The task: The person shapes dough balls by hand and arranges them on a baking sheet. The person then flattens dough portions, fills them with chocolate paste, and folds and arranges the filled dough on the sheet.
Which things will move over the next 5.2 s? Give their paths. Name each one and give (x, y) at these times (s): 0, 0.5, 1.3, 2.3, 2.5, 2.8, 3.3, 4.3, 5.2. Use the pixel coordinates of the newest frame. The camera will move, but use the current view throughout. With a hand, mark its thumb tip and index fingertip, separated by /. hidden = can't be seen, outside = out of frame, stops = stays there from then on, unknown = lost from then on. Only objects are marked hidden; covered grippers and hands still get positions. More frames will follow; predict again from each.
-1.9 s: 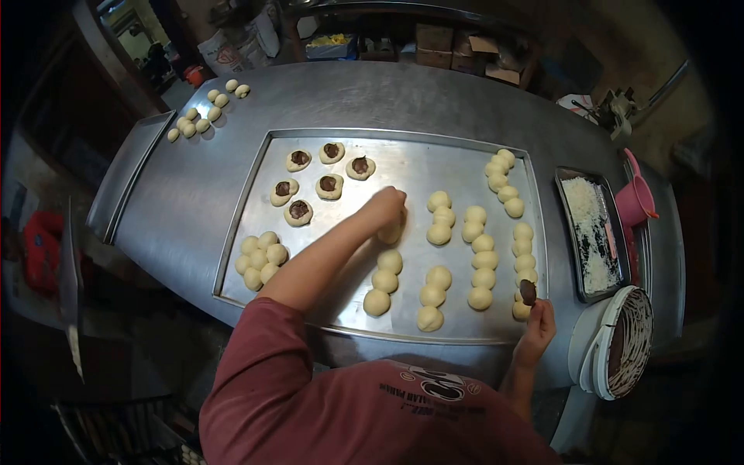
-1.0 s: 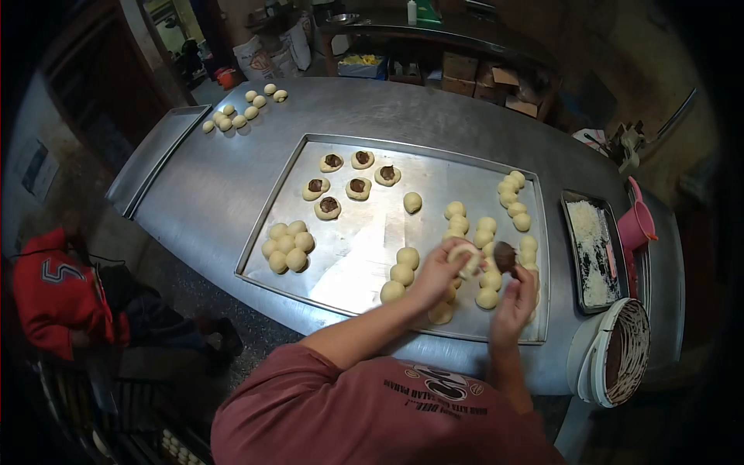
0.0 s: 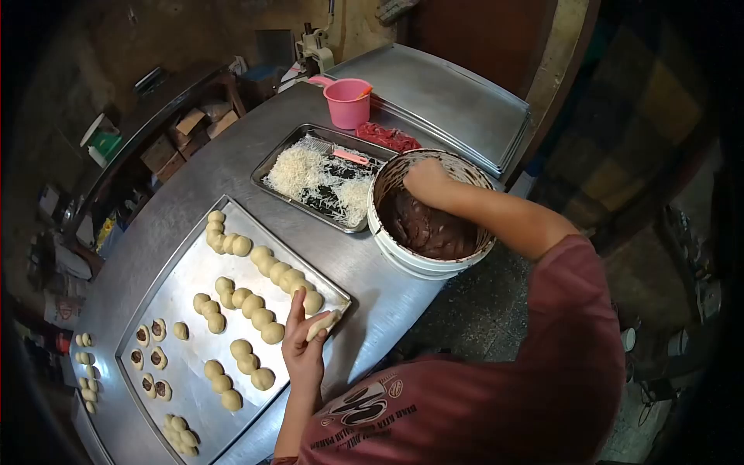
chocolate-coated metal spoon: (354, 242) (423, 197) (216, 342) (217, 348) (230, 332) (234, 330) (215, 357) hidden (258, 315)
pale dough ball: (323, 323) (296, 326) (256, 370) (173, 377) stops
pale dough ball: (180, 330) (180, 330) (180, 330) (180, 330) (180, 330) (181, 323) (231, 362) (333, 318) (300, 346)
left hand: (325, 325)/(320, 308) (286, 327)/(290, 313) (231, 400)/(236, 386) (145, 374)/(147, 371) (156, 376)/(149, 371) (185, 331)/(179, 317) (237, 348)/(235, 338) (334, 320)/(329, 306) (295, 346)/(304, 336)
right hand: (412, 181)/(419, 182) (436, 190)/(431, 195) (237, 350)/(227, 345) (226, 346)/(225, 345) (239, 333)/(239, 332) (242, 330)/(242, 328) (236, 359)/(220, 346) (406, 202)/(409, 202) (280, 312)/(269, 301)

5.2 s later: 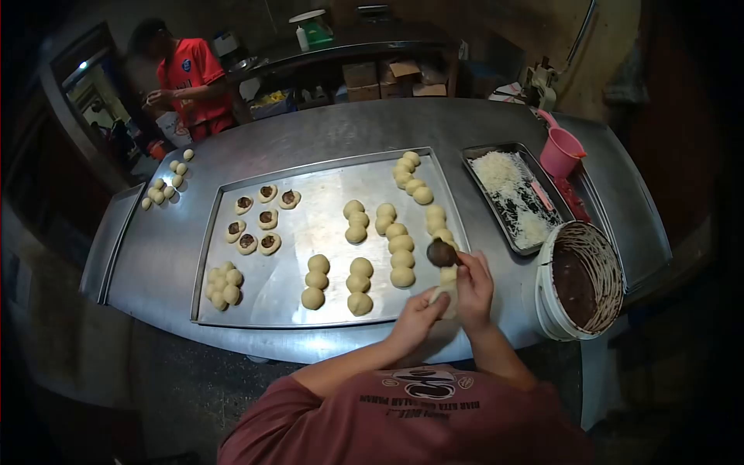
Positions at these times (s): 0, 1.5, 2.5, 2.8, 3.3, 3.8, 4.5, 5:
chocolate-coated metal spoon: (443, 253) (451, 226) (431, 245) (429, 239) (459, 241) (453, 241) (367, 243) hidden
pale dough ball: (443, 301) (363, 183) stops
pale dough ball: (353, 209) (309, 175) (402, 257) (402, 265) (336, 188) stops
pale dough ball: (359, 220) (359, 220) (359, 220) (359, 220) (359, 220) (315, 217) (382, 260) (391, 269)
left hand: (443, 298)/(452, 296) (305, 172)/(309, 163) (389, 272)/(403, 249) (379, 284)/(399, 254) (324, 177)/(326, 180) (314, 217)/(314, 210) (387, 269)/(393, 252) (391, 282)/(394, 261)
right hand: (463, 264)/(461, 250) (463, 233)/(457, 233) (444, 251)/(440, 242) (458, 247)/(454, 247) (473, 252)/(466, 256) (465, 247)/(461, 252) (367, 260)/(381, 224) (607, 265)/(605, 258)

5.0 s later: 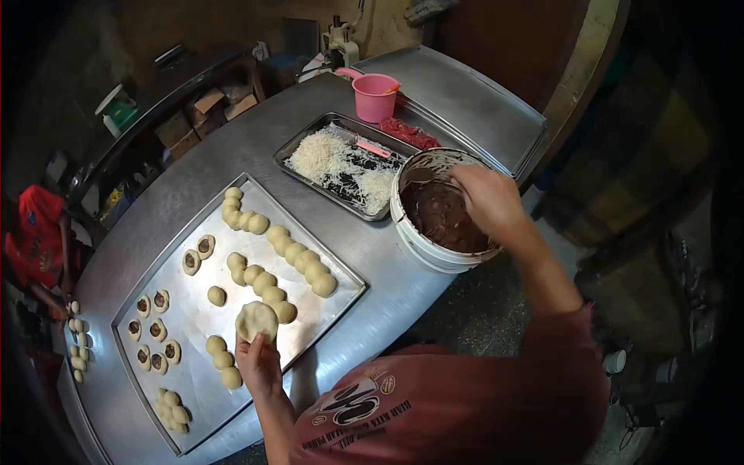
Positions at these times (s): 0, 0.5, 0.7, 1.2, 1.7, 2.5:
chocolate-coated metal spoon: hidden hidden hidden (332, 210) (232, 306) (272, 253)
pale dough ball: (257, 322) (278, 320) (280, 321) (303, 309) (238, 342) (191, 289)
left hand: (263, 335)/(254, 314) (283, 331)/(272, 309) (277, 325)/(278, 308) (292, 310)/(301, 299) (230, 350)/(237, 336) (175, 277)/(183, 280)
right hand: (463, 186)/(459, 180) (429, 186)/(433, 186) (438, 184)/(441, 183) (361, 251)/(351, 229) (253, 304)/(244, 302) (286, 255)/(282, 255)

